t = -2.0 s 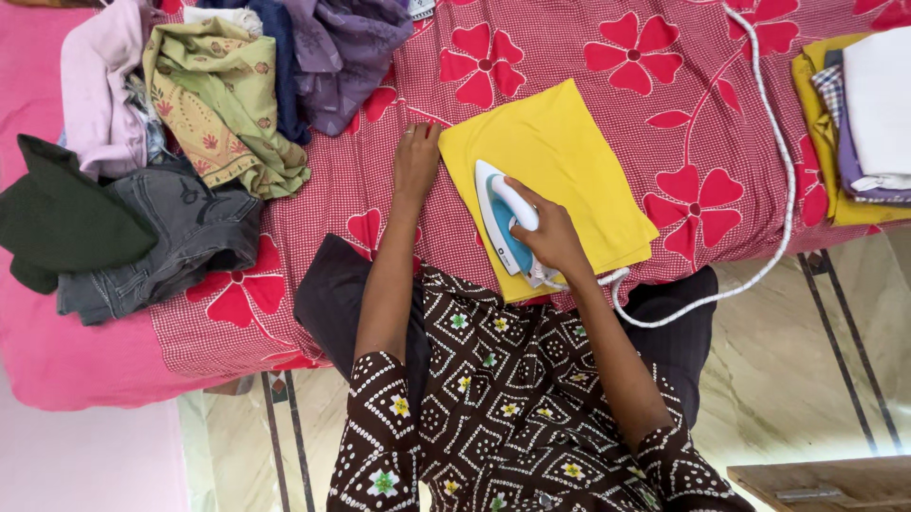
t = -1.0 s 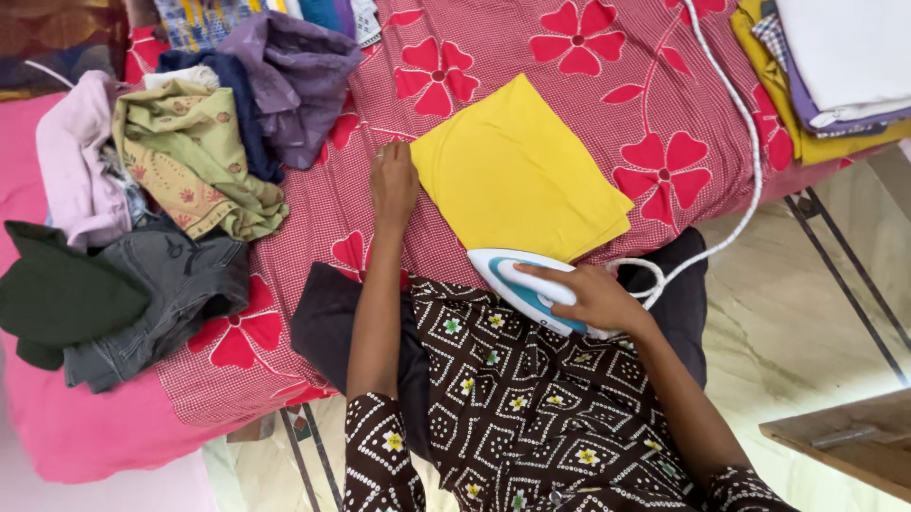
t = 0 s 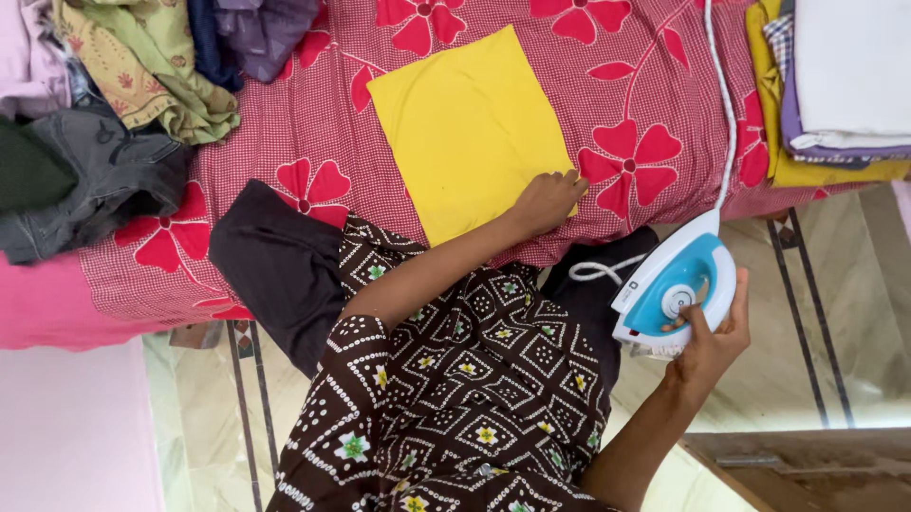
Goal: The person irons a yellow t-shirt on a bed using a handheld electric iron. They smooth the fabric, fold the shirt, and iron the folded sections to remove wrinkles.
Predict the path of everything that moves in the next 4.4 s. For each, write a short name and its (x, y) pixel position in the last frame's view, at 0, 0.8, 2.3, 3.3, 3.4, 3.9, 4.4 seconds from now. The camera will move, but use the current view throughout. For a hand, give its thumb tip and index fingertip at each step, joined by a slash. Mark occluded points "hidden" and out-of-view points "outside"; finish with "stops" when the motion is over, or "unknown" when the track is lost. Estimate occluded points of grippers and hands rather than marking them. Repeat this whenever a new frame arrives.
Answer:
white and teal electric iron: (676, 287) (682, 285) (610, 90) stops
folded yellow t-shirt: (473, 137) (491, 149) (474, 162) (464, 154) (458, 147) (454, 139) (455, 135)
left hand: (570, 201)/(577, 187) (609, 215)/(607, 206) (378, 104)/(362, 89) (383, 124)/(355, 106) (391, 134)/(360, 108) (423, 206)/(408, 130) (405, 221)/(406, 145)
right hand: (684, 308)/(739, 268) (694, 305)/(749, 261) (509, 47)/(523, 50) (534, 132)/(539, 117) (539, 145)/(544, 131) (558, 179)/(567, 177) (566, 180)/(571, 177)

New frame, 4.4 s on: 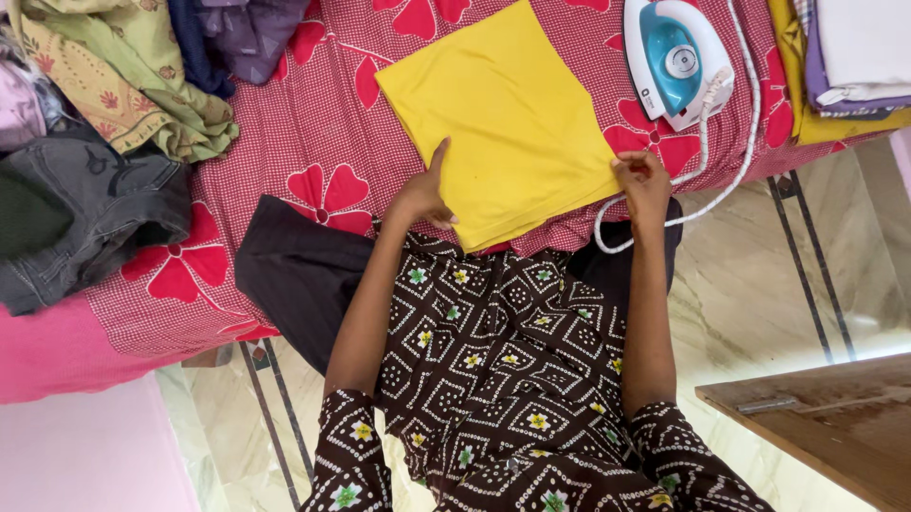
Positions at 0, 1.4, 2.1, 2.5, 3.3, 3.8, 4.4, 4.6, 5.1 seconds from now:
left hand: (450, 220)/(442, 139) (461, 209)/(431, 139) (793, 489)/(859, 485) (697, 268)/(708, 245) (711, 282)/(712, 266) (754, 372)/(769, 363) (539, 220)/(530, 199) (536, 225)/(526, 201) (526, 220)/(524, 209)
right hand: (616, 163)/(620, 159) (541, 172)/(559, 133) (582, 164)/(587, 145) (572, 199)/(571, 182) (558, 215)/(554, 197) (555, 215)/(554, 200) (564, 206)/(564, 201) (564, 206)/(564, 199) (570, 207)/(564, 186)

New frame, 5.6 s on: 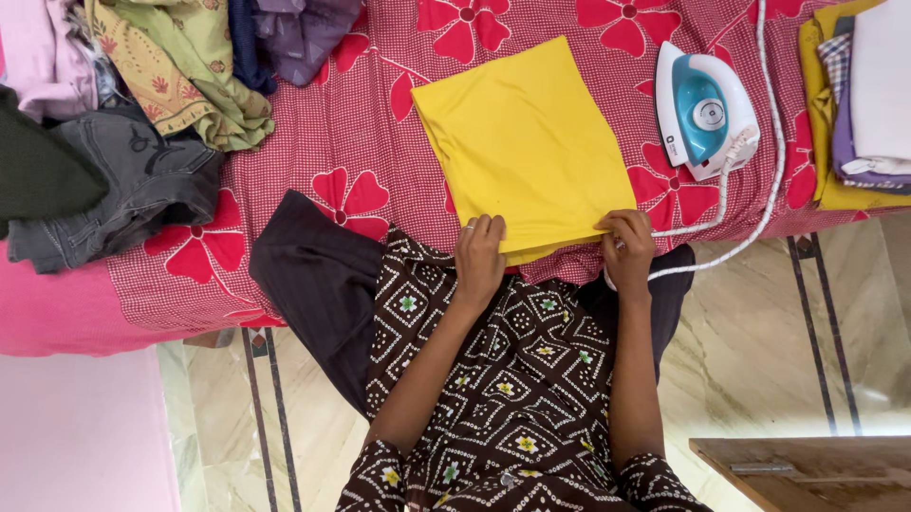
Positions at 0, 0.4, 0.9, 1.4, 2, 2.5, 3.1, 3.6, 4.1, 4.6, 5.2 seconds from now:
folded yellow t-shirt: (524, 149) (527, 150) (529, 151) (525, 144) (533, 143) (548, 147) (539, 144) stops
left hand: (486, 246)/(497, 235) (475, 259)/(484, 248) (482, 257)/(485, 249) (492, 261)/(483, 245) (447, 71)/(432, 54) (442, 67)/(435, 66) (447, 98)/(446, 62) (443, 101)/(443, 69) (534, 139)/(519, 85) (477, 95)/(435, 51) (422, 75)/(411, 49)
right hand: (606, 231)/(603, 225) (632, 222)/(626, 216) (642, 218)/(642, 212) (643, 211)/(640, 206) (584, 40)/(594, 35) (582, 12)/(591, 18) (467, 103)/(463, 68) (564, 52)/(580, 18) (573, 66)/(586, 28) stops

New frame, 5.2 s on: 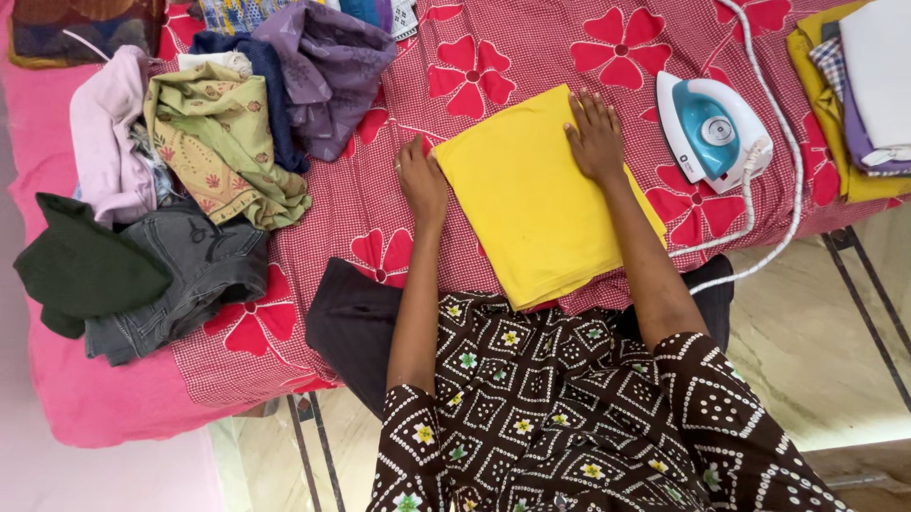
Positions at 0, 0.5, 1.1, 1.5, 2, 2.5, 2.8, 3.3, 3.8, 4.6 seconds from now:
white and teal electric iron: (712, 131) (712, 131) (712, 131) (712, 131) (712, 131) (712, 131) (712, 131) (712, 131) (699, 144) (601, 191)
left hand: (431, 156)/(418, 137) (426, 156)/(433, 147) (428, 159)/(423, 139) (436, 163)/(434, 143) (433, 155)/(433, 148) (425, 163)/(426, 157) (424, 168)/(424, 158) (570, 264)/(574, 213) (599, 297)/(623, 257) (600, 299)/(616, 260)
right hand: (567, 125)/(573, 94) (567, 126)/(574, 95) (566, 125)/(572, 95) (564, 128)/(570, 97) (556, 134)/(561, 100) (540, 165)/(545, 133) (585, 215)/(600, 183) (728, 167)/(757, 148) (708, 152)/(740, 123) (611, 191)/(623, 160)

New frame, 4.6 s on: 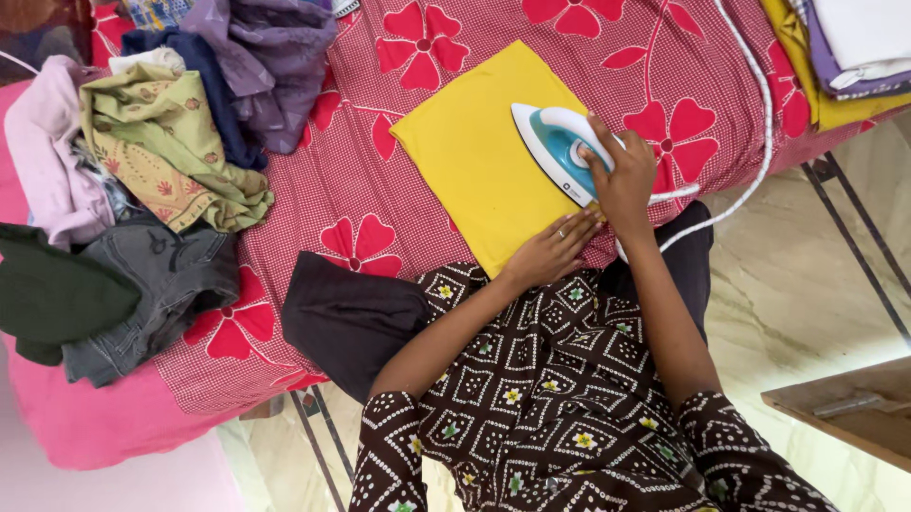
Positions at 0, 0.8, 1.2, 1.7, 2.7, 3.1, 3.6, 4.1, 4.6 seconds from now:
white and teal electric iron: (569, 154) (553, 134) (549, 149) (550, 156) (537, 121) (525, 119) (526, 141) (522, 148) (517, 154)
left hand: (584, 264)/(596, 221) (579, 262)/(584, 233) (580, 261)/(589, 230) (577, 263)/(585, 237) stops
right hand: (582, 151)/(591, 115) (561, 140)/(576, 97) (550, 149)/(562, 97) (545, 157)/(560, 106) (539, 119)/(544, 70) (530, 114)/(533, 65) (532, 138)/(531, 88) (528, 148)/(523, 97) (522, 155)/(515, 104)

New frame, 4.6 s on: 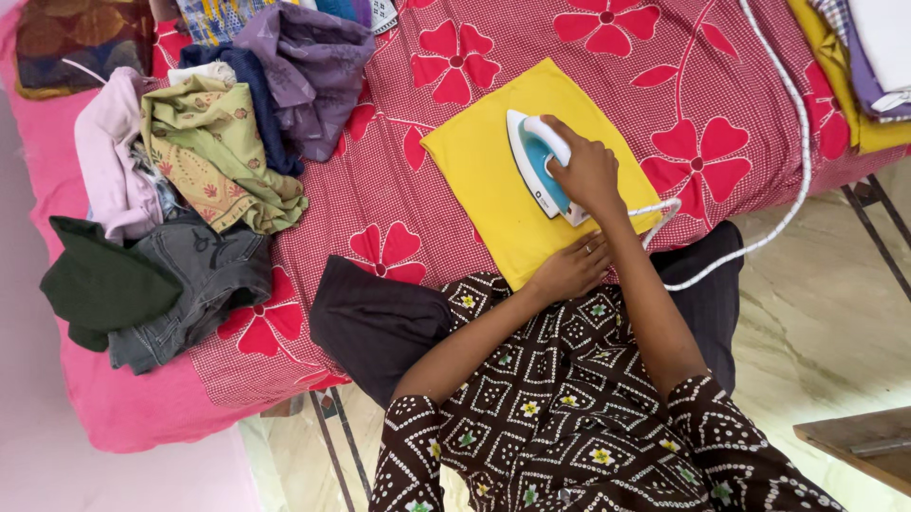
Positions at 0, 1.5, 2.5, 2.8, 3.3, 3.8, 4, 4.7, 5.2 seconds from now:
white and teal electric iron: (547, 166) (529, 159) (512, 177) (510, 173) (509, 174) (502, 180) (500, 179) (492, 196) (485, 185)
right hand: (552, 167)/(545, 117) (531, 155)/(528, 106) (516, 179)/(515, 129) (512, 174)/(510, 125) (513, 171)/(509, 121) (505, 181)/(501, 131) (503, 179)/(497, 128) (496, 201)/(487, 151) (488, 186)/(479, 137)

